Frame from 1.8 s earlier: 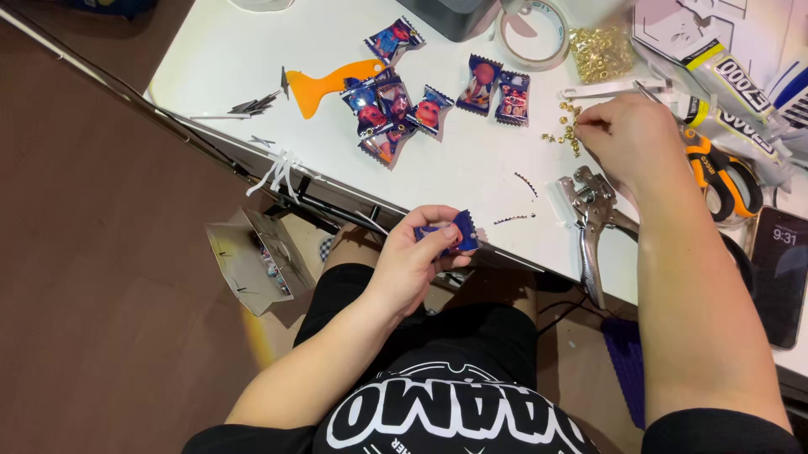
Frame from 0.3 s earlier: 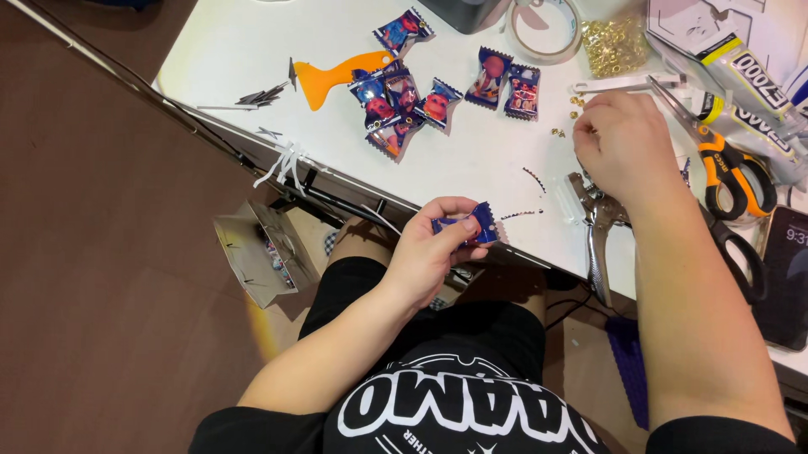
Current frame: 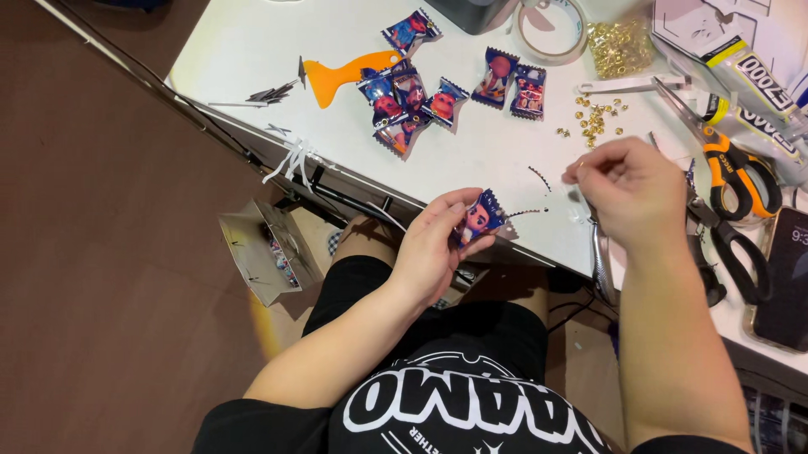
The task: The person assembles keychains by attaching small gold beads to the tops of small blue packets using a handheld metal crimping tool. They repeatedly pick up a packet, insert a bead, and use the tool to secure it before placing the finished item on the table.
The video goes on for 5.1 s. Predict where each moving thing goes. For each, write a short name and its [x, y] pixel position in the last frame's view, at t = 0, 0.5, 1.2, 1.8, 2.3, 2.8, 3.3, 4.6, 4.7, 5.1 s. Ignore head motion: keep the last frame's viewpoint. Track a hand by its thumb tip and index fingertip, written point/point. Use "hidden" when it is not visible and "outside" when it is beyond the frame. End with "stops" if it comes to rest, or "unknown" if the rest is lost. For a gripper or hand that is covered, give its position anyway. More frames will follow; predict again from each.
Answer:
blue packet with dark-haired cartoon face: [478, 219] [484, 221] [485, 224] [489, 224] [496, 229] [501, 237] [512, 235] [479, 206] [474, 204] [483, 212]
metal crimping pliers: [602, 252] [602, 252] [602, 252] [602, 252] [602, 252] [602, 252] [602, 252] [554, 335] [547, 339] [523, 324]
small gold eyelet bead: [579, 164] [520, 215] [527, 211] [517, 212] [513, 216] [519, 225] [524, 231] hidden hidden hidden
left hand: [460, 206]/[480, 195] [472, 214]/[485, 195] [469, 220]/[485, 200] [481, 222]/[491, 199] [493, 233]/[501, 207] [496, 239]/[508, 217] [496, 227]/[515, 215] [477, 211]/[501, 199] [474, 208]/[496, 195] [482, 218]/[506, 205]
right hand: [576, 169]/[583, 164] [524, 215]/[525, 211] [522, 217]/[533, 205] [523, 214]/[524, 208] [515, 219]/[520, 215] [520, 222]/[520, 217] [525, 236]/[529, 238] [580, 384]/[525, 292] [581, 383]/[516, 291] [576, 374]/[505, 287]

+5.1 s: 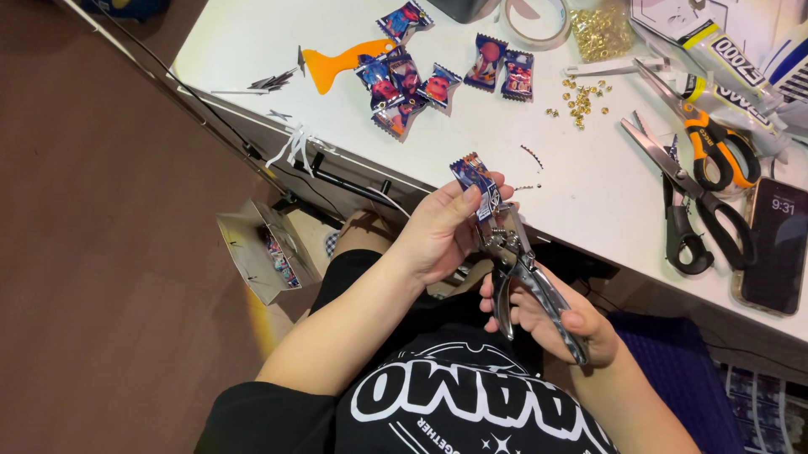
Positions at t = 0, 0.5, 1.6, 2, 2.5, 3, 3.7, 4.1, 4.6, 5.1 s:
blue packet with dark-haired cartoon face: [477, 184] [479, 192] [485, 177] [518, 189] [550, 210] [519, 190] [505, 188] [484, 197] [464, 173] [411, 84]
metal crimping pliers: [519, 262] [520, 266] [514, 252] [528, 261] [540, 272] [529, 254] [513, 250] [508, 267] [521, 257] [591, 196]
left hand: [477, 187]/[499, 178] [480, 194]/[502, 185] [536, 288]/[541, 237] [545, 301]/[553, 253] [552, 335]/[534, 275] [551, 308]/[540, 275] [535, 295]/[525, 270] [489, 209]/[505, 184] [475, 190]/[476, 176] [417, 118]/[396, 77]
right hand: [572, 327]/[501, 255] [584, 329]/[503, 260] [514, 314]/[530, 254] [489, 319]/[485, 280] [486, 317]/[483, 281] [500, 320]/[498, 287] [485, 304]/[482, 276] [495, 328]/[479, 286] [534, 336]/[498, 267] [579, 261]/[631, 193]

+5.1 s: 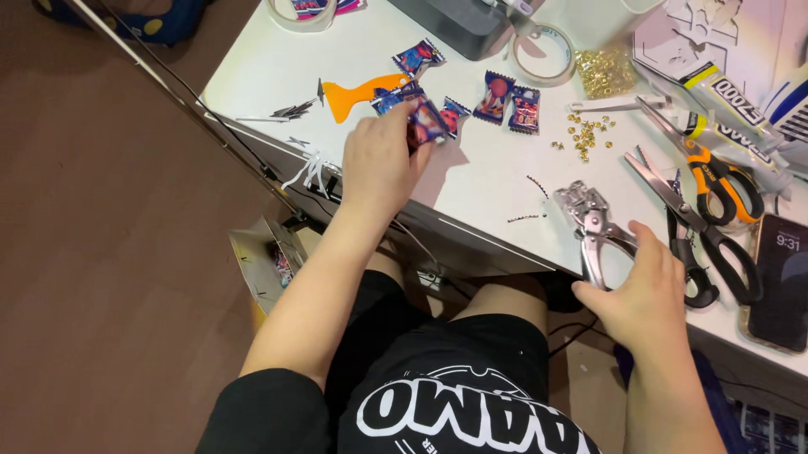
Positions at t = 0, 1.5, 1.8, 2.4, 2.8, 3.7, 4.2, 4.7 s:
blue packet with dark-haired cartoon face: [424, 121] [438, 136] stops
blue packet with red cartoon face: [494, 97] hidden [528, 128] [524, 280] [513, 252] [520, 265] [514, 259] [503, 272]
metal crimping pliers: [595, 227] [587, 206] stops
left hand: [428, 147]/[409, 109] [492, 99]/[493, 73] [513, 130]/[527, 108] [514, 279]/[523, 264] [516, 276]/[507, 270] [507, 281]/[501, 284] [503, 280]/[494, 282] [493, 285]/[513, 248]
right hand: [584, 289]/[635, 225] [611, 245]/[629, 232] [630, 251]/[634, 242] [523, 289]/[522, 274] [526, 270]/[523, 279] [520, 282]/[525, 293] [519, 277]/[529, 281] [516, 288]/[517, 293]

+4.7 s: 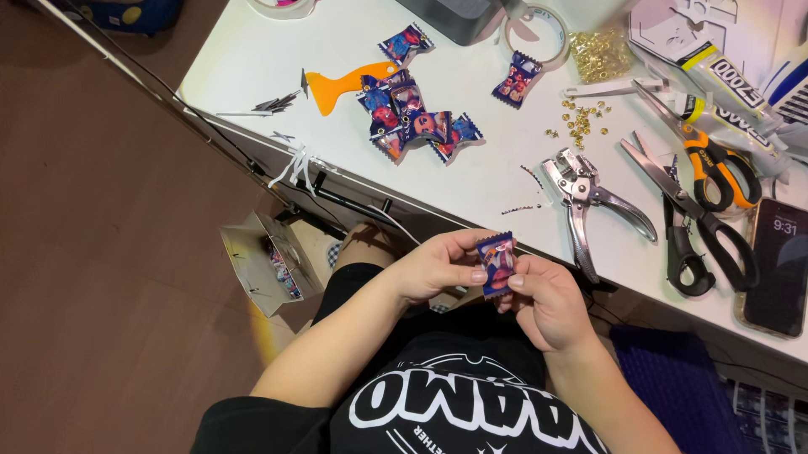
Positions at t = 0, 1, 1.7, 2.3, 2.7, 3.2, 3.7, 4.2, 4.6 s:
blue packet with red cartoon face: [496, 264] [476, 236] [469, 221] [486, 209] [494, 234] [502, 245] [502, 245] [525, 240] [527, 229]
metal crimping pliers: [581, 193] [581, 193] [582, 195] [535, 300] [523, 302] [525, 303] [520, 302] [515, 300] [515, 283]
left hand: [486, 277]/[507, 239] [463, 236]/[488, 218] [454, 213]/[480, 210] [473, 201]/[499, 202] [484, 224]/[506, 235] [494, 236]/[504, 245] [494, 236]/[504, 245] [484, 234]/[500, 224] [502, 239]/[501, 239]
right hand: [510, 279]/[511, 284] [540, 251]/[558, 227] [573, 251]/[615, 178] [596, 364]/[508, 302] [581, 368]/[504, 308] [587, 365]/[499, 307] [576, 366]/[496, 308] [502, 355]/[483, 294] [498, 339]/[490, 293]

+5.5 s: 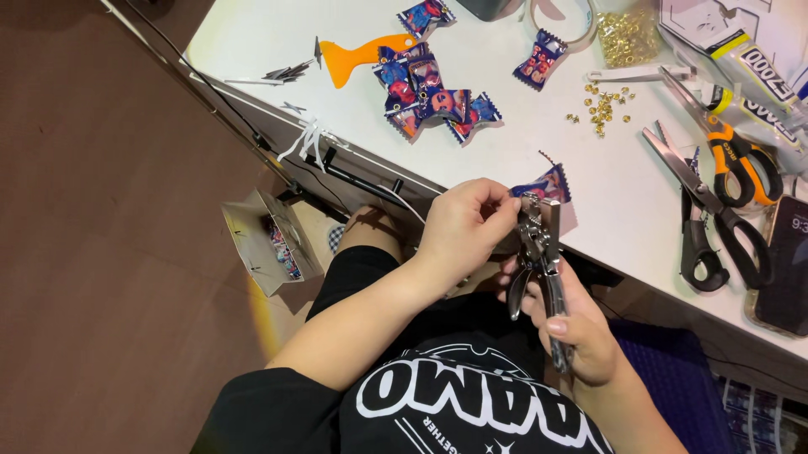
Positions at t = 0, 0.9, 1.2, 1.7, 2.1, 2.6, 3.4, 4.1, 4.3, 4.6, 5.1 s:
blue packet with red cartoon face: [543, 189] [535, 182] [531, 174] [541, 169] [540, 169] [533, 174] [518, 186] [518, 157] [526, 164] [522, 165] [567, 199]
metal crimping pliers: [540, 255] [557, 242] [547, 244] [535, 245] [545, 242] [549, 241] [557, 234] [589, 242] [608, 208] [601, 198] [604, 175]
left hand: [514, 203]/[509, 214] [518, 205]/[510, 213] [514, 202]/[510, 211] [517, 203]/[512, 209] [515, 202]/[508, 207] [509, 207]/[504, 212] [511, 206]/[500, 215] [499, 187]/[491, 196] [505, 198]/[496, 200] [510, 204]/[493, 206] [539, 228]/[532, 227]
right hand: [546, 320]/[522, 247] [592, 307]/[541, 233] [561, 302]/[532, 231] [524, 304]/[537, 222] [557, 308]/[542, 227] [579, 309]/[542, 230] [619, 283]/[534, 237] [596, 290]/[591, 215] [607, 260]/[620, 195] [601, 246]/[610, 187] [546, 230]/[549, 218]

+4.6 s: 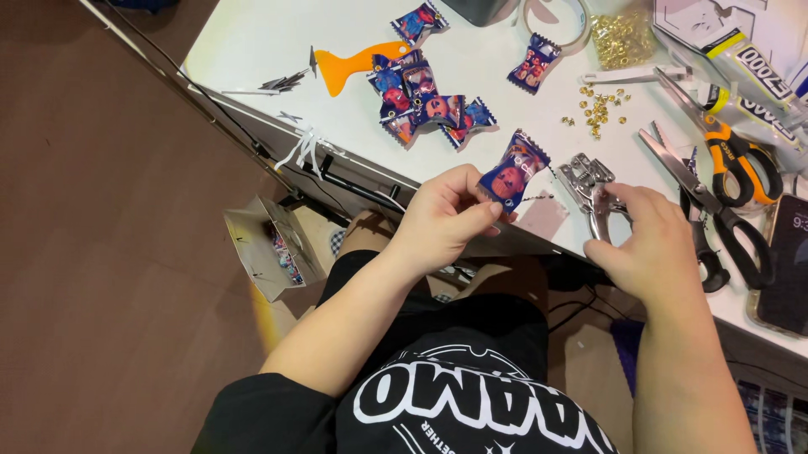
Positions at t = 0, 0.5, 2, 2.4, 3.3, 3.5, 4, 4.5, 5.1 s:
blue packet with red cartoon face: [514, 170] [560, 202] [498, 183] [501, 179] [503, 177] [507, 177] [512, 170] [516, 174] [518, 174]
metal crimping pliers: [597, 201] [599, 178] stops
small gold eyelet bead: hidden hidden hidden hidden hidden hidden [540, 204] [530, 207] [524, 207]
left hand: [502, 209]/[486, 211] [533, 232]/[527, 232] [483, 213]/[481, 213] [488, 208]/[484, 209] [490, 207]/[486, 208] [493, 206]/[489, 208] [501, 205]/[500, 208] [509, 206]/[508, 210] [517, 205]/[513, 207]
right hand: [598, 248]/[605, 189] [541, 234]/[543, 222] [620, 112]/[615, 107] [613, 108]/[607, 115] [605, 107]/[596, 105] [622, 96]/[612, 94] [536, 214]/[549, 200] [520, 209]/[533, 209] [525, 203]/[530, 206]

